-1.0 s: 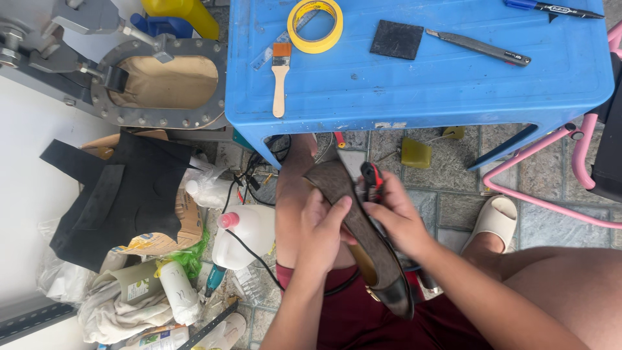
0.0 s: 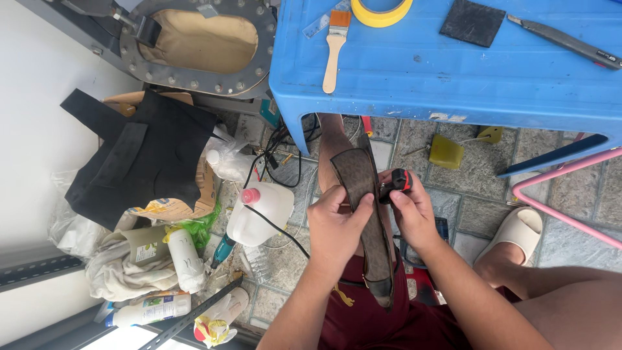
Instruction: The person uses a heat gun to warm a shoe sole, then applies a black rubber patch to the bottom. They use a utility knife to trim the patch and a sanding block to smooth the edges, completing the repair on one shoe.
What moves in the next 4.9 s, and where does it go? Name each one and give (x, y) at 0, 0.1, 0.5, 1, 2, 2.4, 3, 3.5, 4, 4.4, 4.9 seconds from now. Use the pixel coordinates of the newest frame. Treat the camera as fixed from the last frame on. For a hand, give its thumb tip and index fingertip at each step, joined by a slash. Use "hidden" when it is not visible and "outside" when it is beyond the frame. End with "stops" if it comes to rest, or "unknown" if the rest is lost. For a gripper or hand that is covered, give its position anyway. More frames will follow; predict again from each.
brown patterned flat shoe with black sole: (372, 226) (374, 229) (374, 222) (375, 220) (382, 226) (388, 232) (374, 213) (379, 207) (376, 203) (384, 213) (390, 208)
black and red torch lighter: (397, 184) (395, 183) (393, 179) (391, 182) (391, 190) (400, 208) (396, 203) (412, 215) (422, 249) (417, 213) (452, 245)
left hand: (368, 197)/(360, 197) (368, 194)/(361, 196) (370, 184)/(360, 191) (371, 181)/(355, 198) (376, 201)/(367, 214) (379, 202)/(370, 216) (390, 223)/(383, 233) (393, 216)/(385, 234) (391, 208)/(383, 227) (414, 233)/(399, 248) (416, 219)/(404, 243)
right hand: (393, 195)/(386, 182) (394, 194)/(386, 181) (389, 188)/(384, 177) (388, 192)/(386, 182) (398, 192)/(386, 193) (406, 210)/(394, 213) (402, 203)/(393, 212) (419, 217)/(405, 223) (431, 246)/(414, 243) (433, 214)/(409, 219) (457, 257)/(438, 244)

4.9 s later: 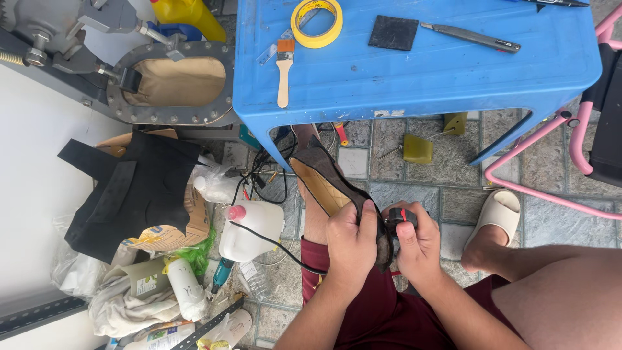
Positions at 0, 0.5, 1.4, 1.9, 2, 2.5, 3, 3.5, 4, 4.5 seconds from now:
brown patterned flat shoe with black sole: (346, 194) (329, 187) (336, 190) (355, 194) (357, 193) (362, 178) (336, 171) (346, 208) (343, 194) (330, 181)
black and red torch lighter: (399, 218) (387, 198) (392, 148) (401, 146) (399, 147) (415, 148) (395, 146) (381, 143) (358, 190) (394, 167)
left hand: (369, 201)/(363, 224) (353, 185)/(354, 209) (361, 199)/(349, 197) (372, 168)/(363, 183) (375, 165)/(368, 179) (386, 169)/(376, 183) (365, 190)/(346, 192) (358, 157)/(350, 175) (339, 149)/(347, 163) (297, 153)/(320, 142)
right hand: (402, 226)/(392, 221) (396, 203)/(379, 202) (403, 150)/(381, 157) (402, 149)/(389, 149) (401, 152)/(391, 150) (407, 155)/(399, 154) (392, 151)/(387, 152) (374, 152)/(378, 152) (348, 193)/(356, 188) (386, 175)/(398, 161)

